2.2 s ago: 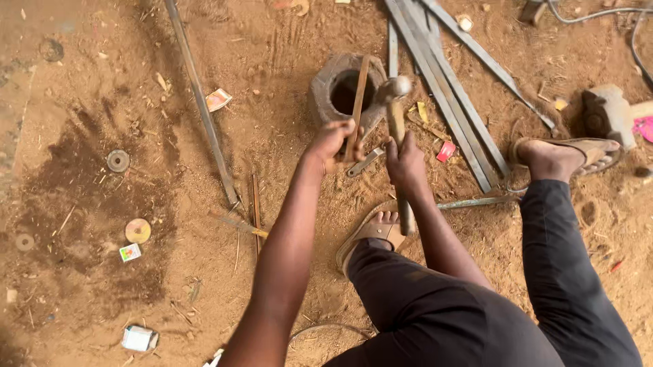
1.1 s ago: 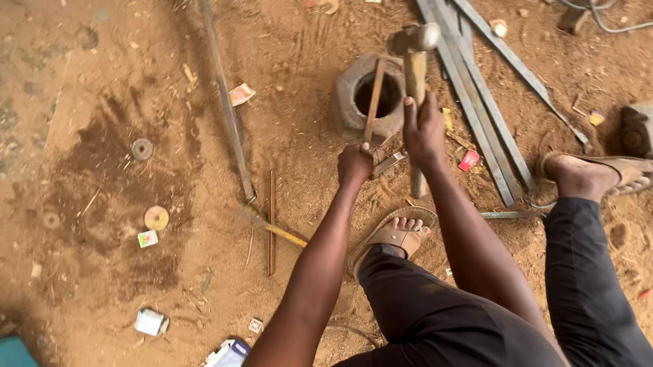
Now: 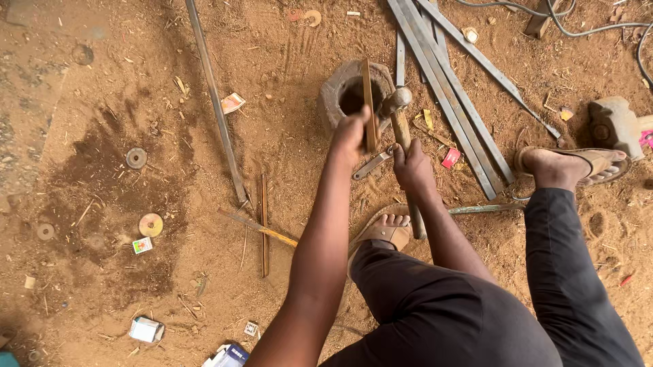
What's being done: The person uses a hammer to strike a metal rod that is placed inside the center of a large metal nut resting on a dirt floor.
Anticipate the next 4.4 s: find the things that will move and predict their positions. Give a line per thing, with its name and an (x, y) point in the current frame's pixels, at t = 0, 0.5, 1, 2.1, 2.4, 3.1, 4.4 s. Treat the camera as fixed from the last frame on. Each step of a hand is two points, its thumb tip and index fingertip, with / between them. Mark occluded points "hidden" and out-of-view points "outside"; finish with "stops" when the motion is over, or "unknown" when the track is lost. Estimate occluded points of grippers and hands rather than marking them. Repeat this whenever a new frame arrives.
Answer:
ball-peen hammer with wooden handle: (404, 143) (396, 103) (392, 74) (415, 94) (424, 179) (419, 184) (394, 115)
rusty flat metal strip: (369, 105) (357, 97) (354, 99) (354, 97) (359, 100) (362, 95) hidden
left hand: (367, 108)/(376, 126) (354, 126)/(359, 139) (359, 133)/(353, 147) (358, 130)/(352, 146) (362, 125)/(368, 130) (365, 98)/(373, 113) (348, 149)/(349, 151)
right hand: (397, 147)/(405, 155) (394, 112)/(399, 121) (390, 87)/(389, 91) (411, 101)/(409, 105) (415, 176)/(425, 183) (414, 185)/(423, 188) (387, 131)/(397, 122)

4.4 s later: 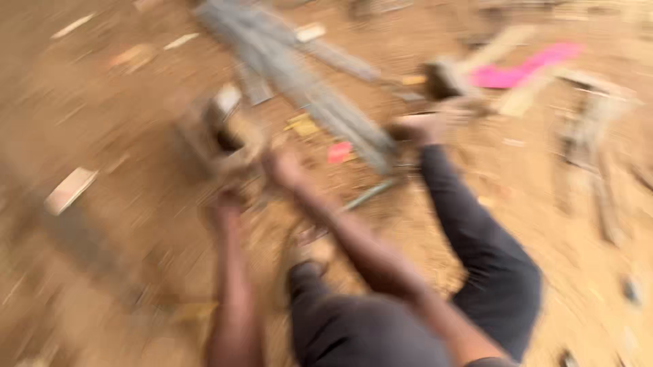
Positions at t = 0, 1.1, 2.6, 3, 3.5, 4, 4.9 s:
ball-peen hammer with wooden handle: (260, 138) (330, 195) (261, 140) (319, 186) hidden hidden (311, 185)
rusty flat metal strip: hidden (208, 157) (208, 161) (149, 236) (152, 238) stops
rusty flat metal strip with yellowish end: (166, 310) (166, 310) (166, 310) (166, 310) (159, 295) (153, 281) (200, 96)
left hand: (231, 189)/(234, 190) (190, 183)/(175, 186) (226, 199)/(234, 196) (179, 256)/(185, 253) (199, 290)/(183, 305) (197, 291)/(197, 296) (203, 104)/(222, 114)
right hand: (261, 157)/(266, 142) (331, 204)/(336, 205) (261, 154)/(267, 162) (298, 200)/(308, 199) (312, 214)/(322, 212) (326, 220)/(323, 224) (306, 188)/(316, 189)

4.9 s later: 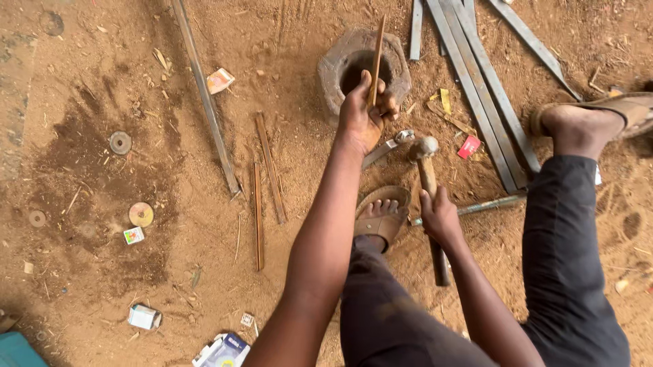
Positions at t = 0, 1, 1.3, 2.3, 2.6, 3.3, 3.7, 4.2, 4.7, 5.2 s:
ball-peen hammer with wooden handle: (430, 192) (435, 155) (395, 102) (403, 120) (408, 143) (406, 142) (435, 176) (437, 198) (440, 194) (431, 192)
rusty flat metal strip with yellowish end: (377, 66) (363, 93) (363, 100) (357, 107) (359, 92) (367, 97) (366, 100) (366, 92) (366, 98) (365, 86)
left hand: (369, 73)/(382, 90) (356, 139)/(361, 149) (359, 143)/(367, 158) (359, 131)/(372, 142) (360, 98)/(375, 107) (366, 124)/(368, 134) (361, 105)/(354, 101) (351, 77)/(357, 79) (367, 103)/(371, 114) (359, 128)/(361, 140)
right hand: (423, 193)/(433, 199) (426, 169)/(431, 169) (387, 109)/(395, 106) (397, 127)/(404, 130) (397, 145)/(409, 155) (398, 148)/(408, 153) (427, 180)/(432, 177) (429, 195)/(439, 204) (428, 190)/(440, 196) (423, 193)/(429, 198)

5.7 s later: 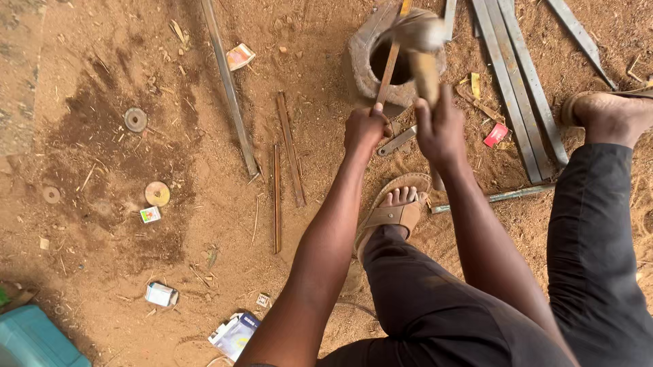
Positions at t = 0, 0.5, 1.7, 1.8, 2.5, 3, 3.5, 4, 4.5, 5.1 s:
ball-peen hammer with wooden handle: (426, 84) (417, 102) (442, 123) (444, 126) (440, 131) (440, 134) (449, 78) (424, 101) stops
rusty flat metal strip with yellowish end: (392, 59) (390, 53) (400, 54) (406, 54) (408, 46) (405, 46) (398, 51) (398, 52) (319, 99) (259, 184)
left hand: (379, 106)/(385, 126) (382, 104)/(390, 118) (395, 78)/(412, 88) (400, 63)/(421, 73) (398, 64)/(416, 73) (401, 87)/(410, 102) (390, 106)/(396, 120) (390, 102)/(394, 117) (329, 159)/(337, 162) (269, 222)/(278, 225)
right hand: (421, 99)/(427, 100) (411, 111)/(415, 116) (433, 130)/(439, 142) (433, 130)/(444, 136) (431, 133)/(440, 147) (431, 136)/(437, 149) (436, 97)/(442, 96) (418, 112)/(422, 115) stops

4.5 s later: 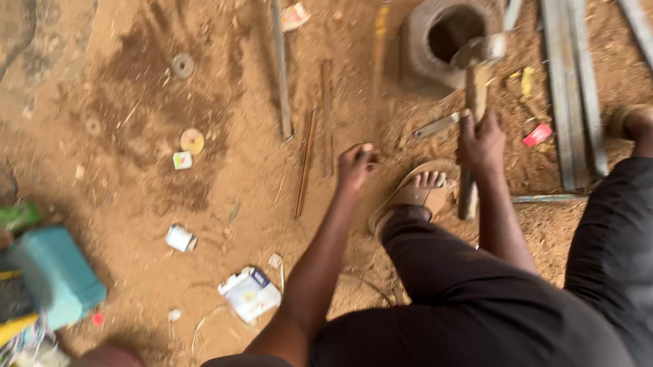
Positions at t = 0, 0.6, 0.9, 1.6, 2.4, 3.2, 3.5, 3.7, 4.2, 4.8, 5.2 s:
ball-peen hammer with wooden handle: (475, 107) (479, 104) (483, 105) (483, 109) (482, 112) (479, 166) (488, 149) (480, 140) (541, 112) (488, 118) (516, 110)
rusty flat metal strip with yellowish end: (377, 82) (301, 153) (341, 139) stops
rusty flat metal strip: (305, 163) (305, 163) (304, 155) (304, 161) (363, 180) (344, 206) (352, 194) (400, 160) (431, 128) (429, 139) (429, 141)
rusty flat metal strip: (307, 163) (307, 163) (306, 155) (307, 160) (364, 179) (365, 185) stops
left hand: (370, 144)/(376, 150) (298, 196)/(305, 201) (312, 175)/(311, 182) (308, 184)/(312, 186) (347, 209)/(344, 211) (350, 206)/(347, 209) (347, 210)/(348, 214) (378, 191)/(382, 195) (408, 165)/(405, 177) (407, 170)/(406, 177) (420, 164)/(408, 187)
right hand: (466, 113)/(472, 117) (467, 109)/(473, 116) (470, 108)/(475, 118) (473, 115)/(475, 126) (473, 115)/(475, 124) (485, 136)/(473, 145) (484, 130)/(482, 139) (474, 134)/(474, 142) (514, 114)/(512, 108) (472, 124)/(479, 123) (512, 105)/(505, 111)

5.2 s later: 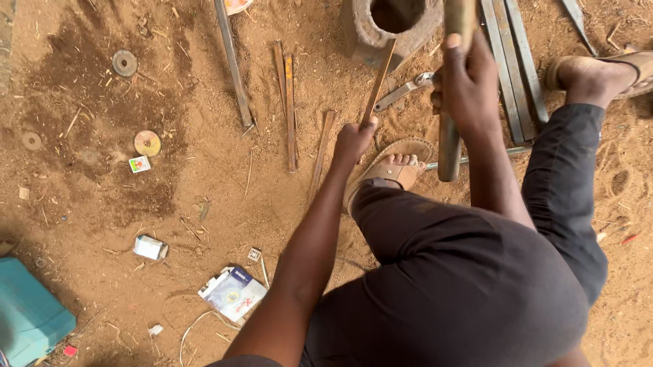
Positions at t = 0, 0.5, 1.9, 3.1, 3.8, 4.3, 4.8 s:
ball-peen hammer with wooden handle: (458, 46) (434, 53) (437, 110) outside (441, 44) (425, 46) (427, 52)
rusty flat metal strip: (377, 92) (373, 92) (368, 88) (376, 92) (369, 92) (366, 93) (360, 96)
left hand: (373, 118)/(364, 143) (365, 119)/(364, 143) (367, 98)/(377, 102) (381, 85)/(386, 90) (372, 83)/(378, 97) (369, 83)/(372, 103) (363, 87)/(366, 105)
right hand: (453, 40)/(447, 48) (426, 48)/(429, 68) (431, 115)/(433, 126) outside/(489, 1) (441, 45)/(434, 63) (421, 42)/(420, 60) (421, 45)/(422, 72)

